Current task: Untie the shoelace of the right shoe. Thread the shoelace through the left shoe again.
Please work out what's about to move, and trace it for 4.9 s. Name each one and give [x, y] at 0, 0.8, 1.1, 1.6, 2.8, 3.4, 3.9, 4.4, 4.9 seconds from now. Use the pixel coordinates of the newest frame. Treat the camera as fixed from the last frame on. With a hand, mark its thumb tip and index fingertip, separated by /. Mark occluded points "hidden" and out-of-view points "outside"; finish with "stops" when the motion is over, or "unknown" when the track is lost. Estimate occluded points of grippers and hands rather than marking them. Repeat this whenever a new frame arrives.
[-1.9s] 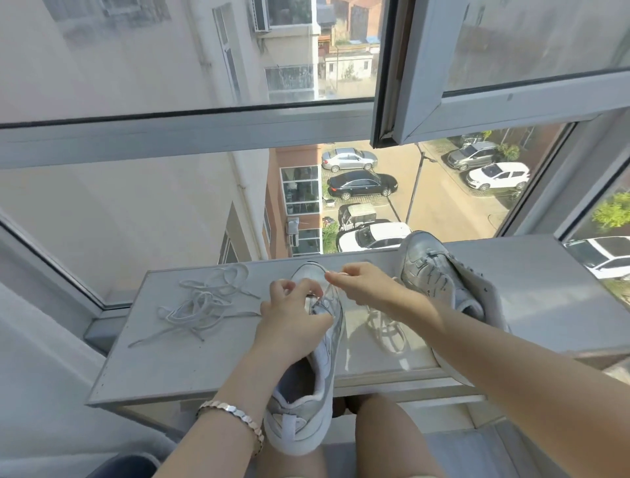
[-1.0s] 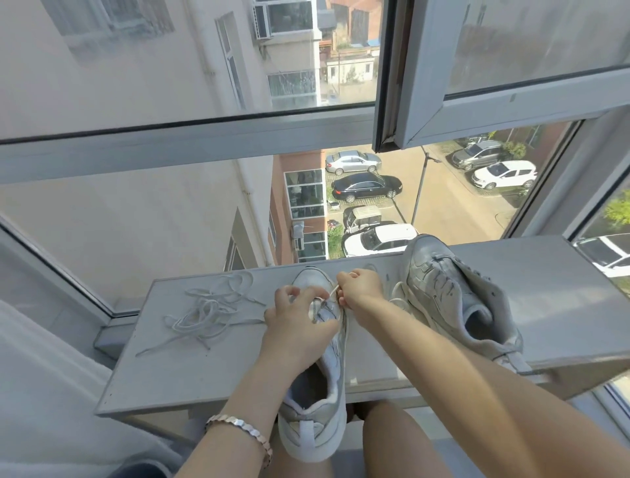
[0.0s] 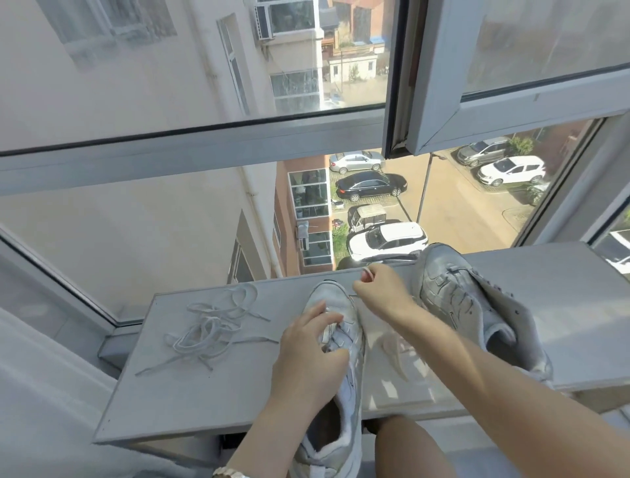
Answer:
white sneaker: [333, 386] [333, 389] [335, 388] [324, 392] [324, 392] [324, 392] [336, 385] [359, 376] [359, 376]
off-white shoelace: [389, 330] [394, 339] [398, 371] [375, 343] outside hidden hidden hidden hidden
white shoelace: [205, 335] [205, 335] [205, 335] [205, 335] [205, 335] [205, 335] [201, 336] [211, 344] [230, 319]
white shoelace: [228, 315] [228, 315] [228, 315] [228, 315] [228, 315] [228, 315] [228, 315] [206, 389] [157, 426]
left hand: [340, 350]/[354, 317] [336, 337]/[340, 305] [339, 335]/[341, 303] [426, 346]/[401, 311] outside [168, 389]/[177, 366] [233, 348]/[232, 344] [229, 250]/[237, 264] [258, 241]/[267, 258]
right hand: [363, 283]/[365, 284] [409, 351]/[397, 352] [406, 363]/[390, 361] [362, 324]/[363, 320] outside [257, 369]/[252, 368] [340, 347]/[329, 324] [269, 296]/[263, 242] [255, 273]/[246, 253]

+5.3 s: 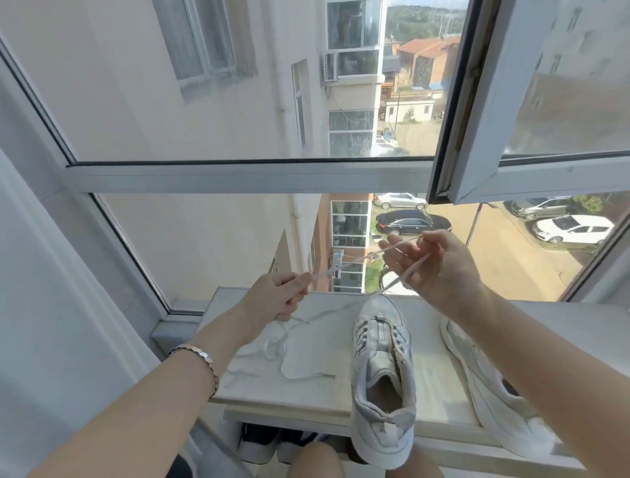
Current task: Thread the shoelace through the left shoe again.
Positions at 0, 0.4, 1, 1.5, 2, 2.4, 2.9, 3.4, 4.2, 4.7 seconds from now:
white sneaker: [382, 377] [382, 377] [382, 377] [382, 377] [382, 377] [382, 377] [382, 377] [382, 377] [387, 390] [386, 390]
white shoelace: [359, 276] [416, 307] [387, 321] [455, 318] [378, 312] [481, 267] [462, 318] [459, 345] [464, 333] [467, 331]
white shoelace: [276, 350] [291, 345] stops
left hand: [312, 272]/[301, 294] [268, 292]/[267, 310] [357, 286]/[357, 294] [352, 343]/[357, 332] [352, 270]/[356, 283] [322, 300]/[318, 320] [425, 289]/[421, 305] [383, 299]/[381, 296] [369, 330]/[376, 314] [368, 327]/[375, 314]
right hand: [414, 234]/[422, 246] [503, 227]/[499, 242] [383, 261]/[398, 293] [457, 247]/[457, 280] [366, 275]/[370, 300] [500, 221]/[489, 244] [467, 300]/[478, 292] [404, 299]/[398, 307] [394, 321]/[387, 319] [389, 322]/[383, 325]

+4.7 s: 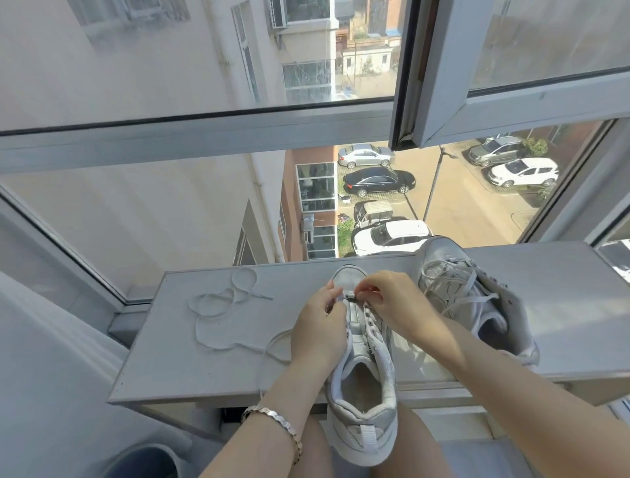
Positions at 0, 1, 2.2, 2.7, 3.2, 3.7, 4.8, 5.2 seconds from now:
white sneaker: [360, 365] [363, 364] [359, 366] [372, 384] stops
white shoelace: [441, 288] [441, 291] [314, 308] [377, 271] [384, 269] [358, 244] [365, 275] [392, 314]
left hand: [337, 297]/[344, 281] [344, 307]/[346, 286] [238, 276]/[239, 275] [354, 248]/[364, 259] [351, 243]/[366, 222] [263, 245]/[272, 271] [327, 267]/[337, 292] [321, 264]/[343, 261]
right hand: [360, 288]/[353, 291] [360, 287]/[352, 285] [348, 289]/[348, 281] [367, 241]/[365, 235] [397, 240]/[411, 273] [415, 228]/[427, 270] [419, 285]/[399, 280] [433, 251]/[420, 281]

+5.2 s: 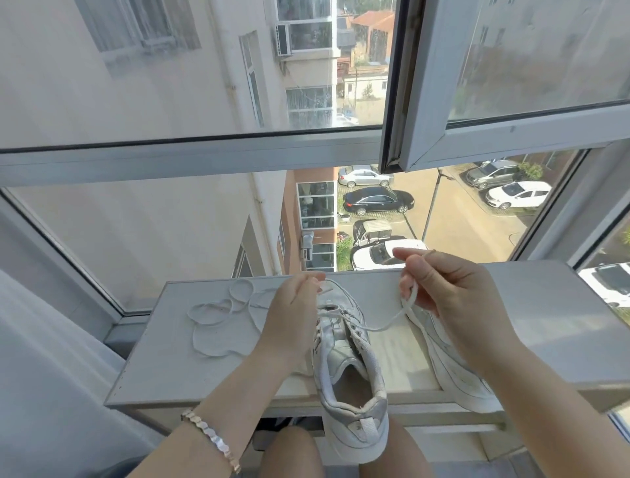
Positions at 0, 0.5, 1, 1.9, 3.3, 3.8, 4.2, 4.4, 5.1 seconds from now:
white shoelace: [374, 320] [361, 326] [358, 339] [365, 252] [343, 271] [344, 246] [360, 209] [361, 216] [372, 225]
left hand: [312, 275]/[332, 273] [350, 292]/[348, 276] [369, 303]/[357, 295] [359, 291]/[377, 297] [346, 271]/[353, 286] [368, 311]/[363, 316] [352, 298]/[355, 300] [341, 218]/[338, 201] [349, 289]/[360, 306]
right hand: [408, 262]/[397, 289] [359, 303]/[350, 292] [360, 307]/[355, 299] [368, 194]/[369, 194] [340, 250]/[336, 256] [347, 206]/[340, 211] [377, 135]/[368, 144] [368, 155]/[362, 164] [390, 149]/[382, 161]

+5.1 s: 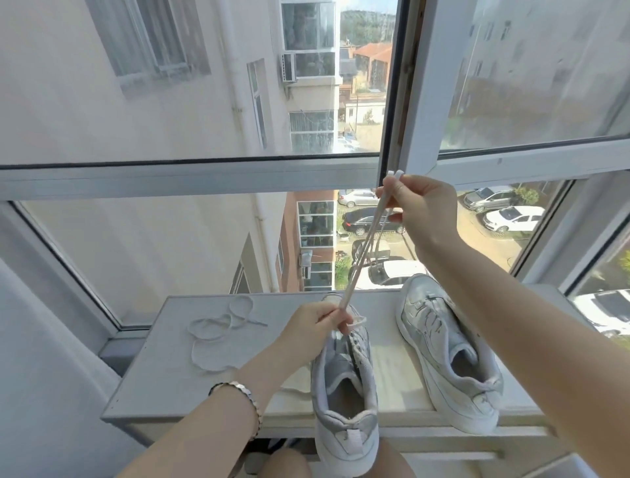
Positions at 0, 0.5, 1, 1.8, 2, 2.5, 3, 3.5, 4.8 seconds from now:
white shoelace: [368, 246] [335, 301] [332, 306] [348, 282] [352, 282] [363, 308] [379, 327] [357, 322] [375, 312]
left hand: [346, 307]/[356, 325] [338, 275]/[351, 281] [335, 277]/[347, 274] [340, 314]/[353, 311] [340, 304]/[347, 311] [307, 305]/[316, 311] [321, 309]/[322, 292] [339, 309]/[353, 314] [366, 270]/[379, 276]
right hand: [385, 178]/[378, 188] [334, 295]/[330, 288] [326, 289]/[322, 301] [347, 255]/[339, 254] [353, 252]/[346, 252] [394, 248]/[387, 260] [431, 298]/[435, 299] [361, 308]/[375, 328] [392, 291]/[405, 319]

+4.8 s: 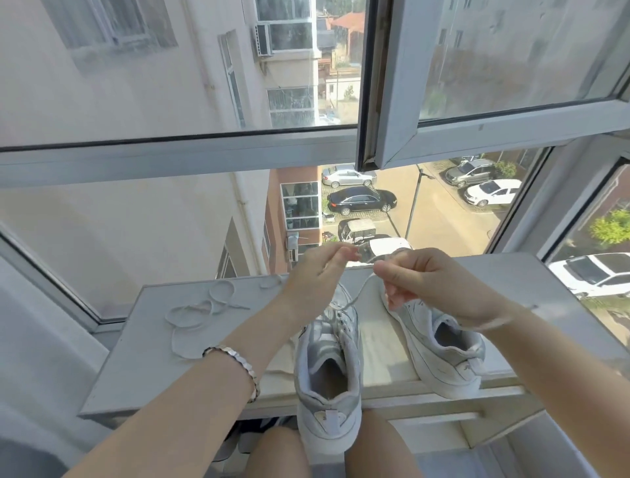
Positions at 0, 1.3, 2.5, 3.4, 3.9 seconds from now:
white shoelace: [356, 288] [336, 287] [333, 295] stops
left hand: [346, 245]/[360, 251] [360, 319]/[338, 307] [344, 338]/[344, 304] [344, 333]/[347, 300] [343, 332]/[345, 302]
right hand: [373, 264]/[387, 293] [347, 284]/[347, 282] [335, 301]/[341, 302] [335, 302]/[339, 304] [343, 297]/[339, 301]

